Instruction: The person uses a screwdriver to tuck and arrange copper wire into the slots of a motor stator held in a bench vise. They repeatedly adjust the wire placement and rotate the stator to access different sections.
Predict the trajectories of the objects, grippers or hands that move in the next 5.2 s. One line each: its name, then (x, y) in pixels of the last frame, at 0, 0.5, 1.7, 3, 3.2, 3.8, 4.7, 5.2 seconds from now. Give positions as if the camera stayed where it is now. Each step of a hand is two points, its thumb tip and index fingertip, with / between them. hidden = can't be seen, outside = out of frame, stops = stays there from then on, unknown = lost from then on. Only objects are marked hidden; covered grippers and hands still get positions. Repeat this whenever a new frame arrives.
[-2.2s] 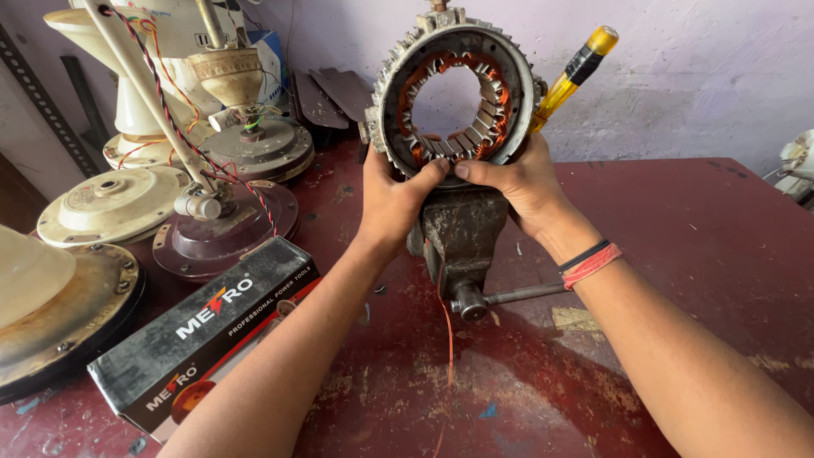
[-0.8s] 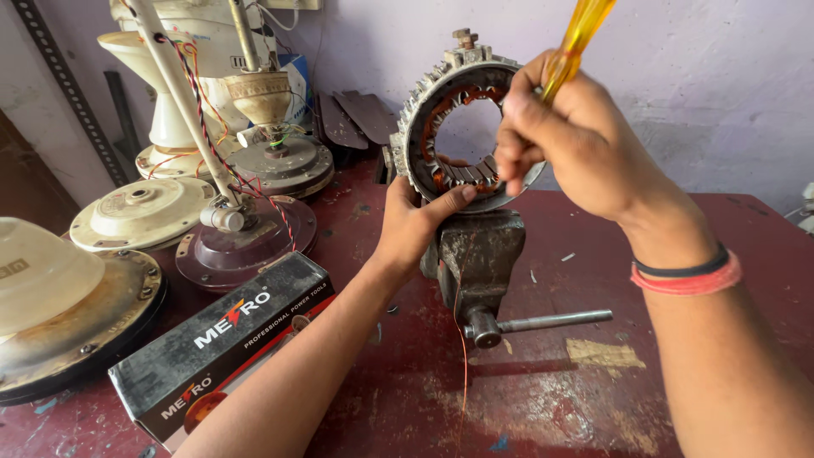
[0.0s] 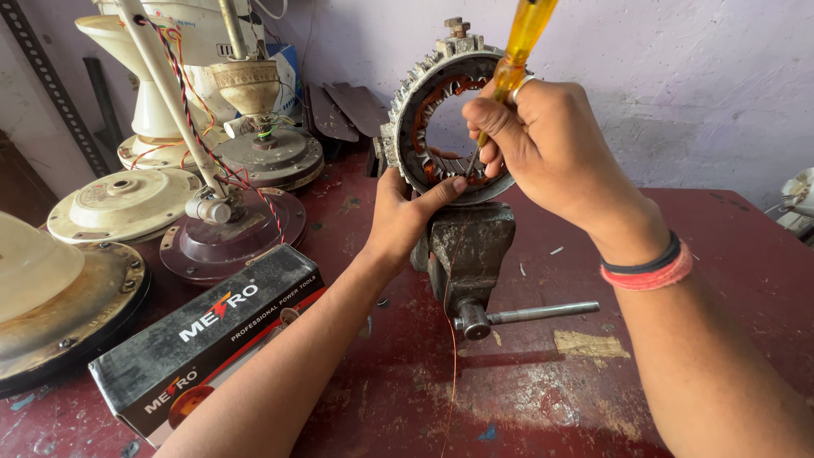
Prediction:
yellow screwdriver with black tape: (510, 74) (489, 71) (619, 190) (638, 183) (637, 182) (630, 199) (601, 222) (545, 247)
right hand: (471, 109)/(473, 130) (447, 109)/(484, 136) (543, 172)/(523, 177) (560, 168)/(540, 165) (558, 168)/(538, 168) (549, 173)/(534, 172) (526, 184)/(518, 182) (503, 198)/(499, 193)

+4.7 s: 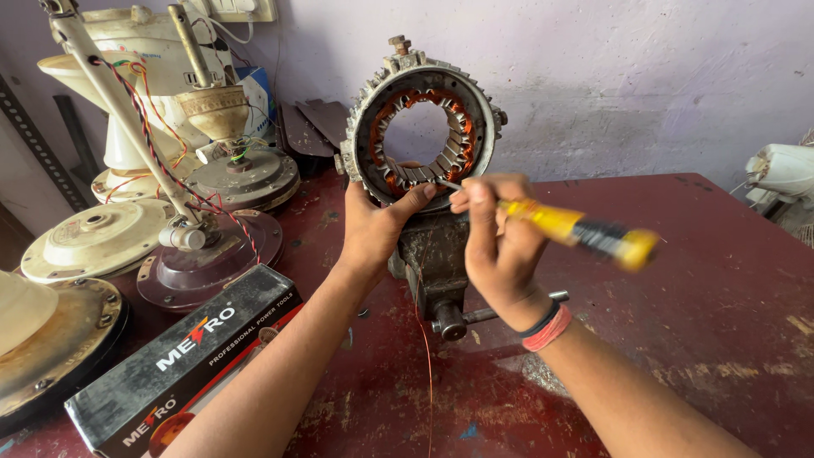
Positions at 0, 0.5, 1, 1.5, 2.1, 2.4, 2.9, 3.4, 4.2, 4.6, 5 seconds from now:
gray motor stator with copper windings: (421, 135) (424, 139) (422, 139) (419, 139) (419, 154) (421, 167) (430, 173) (427, 167) (437, 161) stops
yellow screwdriver with black tape: (544, 219) (496, 246) (497, 241) (510, 269) (490, 248) (489, 255) (495, 226) (518, 228) (545, 243) (450, 231) (447, 226)
loose strand of copper wire: (426, 341) (426, 341) (422, 344) (410, 298) (409, 239) (420, 239) (429, 235) (404, 250) (390, 263) (385, 257) (388, 257)
left hand: (431, 188)/(417, 170) (431, 191)/(419, 172) (431, 193)/(409, 165) (427, 197)/(411, 170) (429, 194)/(410, 166) (431, 203)/(418, 182) (437, 208)/(424, 186) (433, 204)/(423, 184) (429, 209)/(422, 180) (430, 202)/(422, 178) (426, 200)/(419, 175)
right hand: (472, 189)/(467, 188) (453, 203)/(449, 199) (453, 195)/(453, 198) (462, 208)/(461, 215) (444, 205)/(443, 179) (446, 220)/(442, 186) (455, 189)/(453, 178) (463, 191)/(463, 184) (455, 203)/(463, 187) (408, 187)/(414, 166) (406, 174)/(413, 169)

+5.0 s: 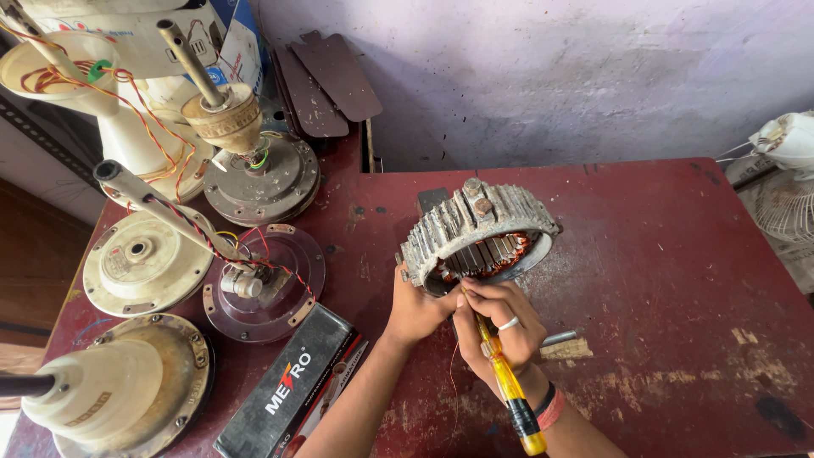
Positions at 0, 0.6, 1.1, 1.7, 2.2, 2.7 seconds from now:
gray motor stator with copper windings: (477, 239) (481, 238) (476, 237) (462, 243) (446, 166) (453, 156)
yellow screwdriver with black tape: (501, 366) (533, 379) (654, 390) (497, 369) (450, 301) (550, 180)
loose strand of copper wire: (453, 363) (458, 359) (458, 357) (454, 335) (452, 323) (468, 334)
left hand: (470, 283)/(463, 255) (477, 284)/(468, 255) (476, 280)/(464, 250) (462, 285)/(452, 259) (440, 209)/(430, 176) (449, 197)/(433, 165)
right hand: (464, 295)/(472, 299) (488, 315)/(498, 319) (585, 323)/(584, 317) (485, 380)/(494, 343) (441, 304)/(460, 282) (508, 201)/(522, 188)

